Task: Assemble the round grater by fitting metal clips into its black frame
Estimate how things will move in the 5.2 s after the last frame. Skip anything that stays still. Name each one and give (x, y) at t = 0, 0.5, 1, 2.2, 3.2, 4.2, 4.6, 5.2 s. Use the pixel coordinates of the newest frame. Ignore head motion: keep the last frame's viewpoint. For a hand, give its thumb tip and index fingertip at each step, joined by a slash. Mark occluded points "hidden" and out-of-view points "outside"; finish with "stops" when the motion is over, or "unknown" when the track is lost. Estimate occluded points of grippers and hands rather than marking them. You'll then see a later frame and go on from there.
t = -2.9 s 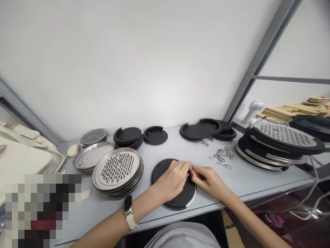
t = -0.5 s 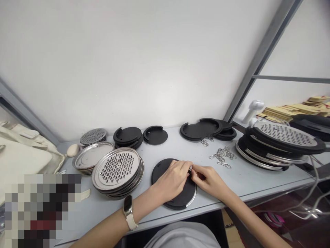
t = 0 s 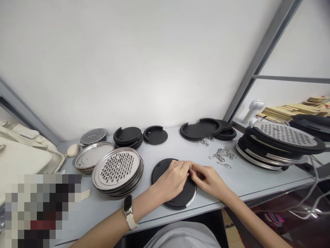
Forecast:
left hand: (188, 173)/(196, 170) (188, 173)/(196, 169) (187, 173)/(196, 170) (184, 168)/(188, 170) (184, 165)/(187, 167) (183, 170)/(185, 167) stops
right hand: (191, 172)/(194, 178) (192, 171)/(199, 179) (190, 173)/(193, 177) (193, 173)/(200, 179) (196, 168)/(189, 165) (191, 168)/(189, 169) (191, 168)/(187, 167) (191, 169)/(189, 170)

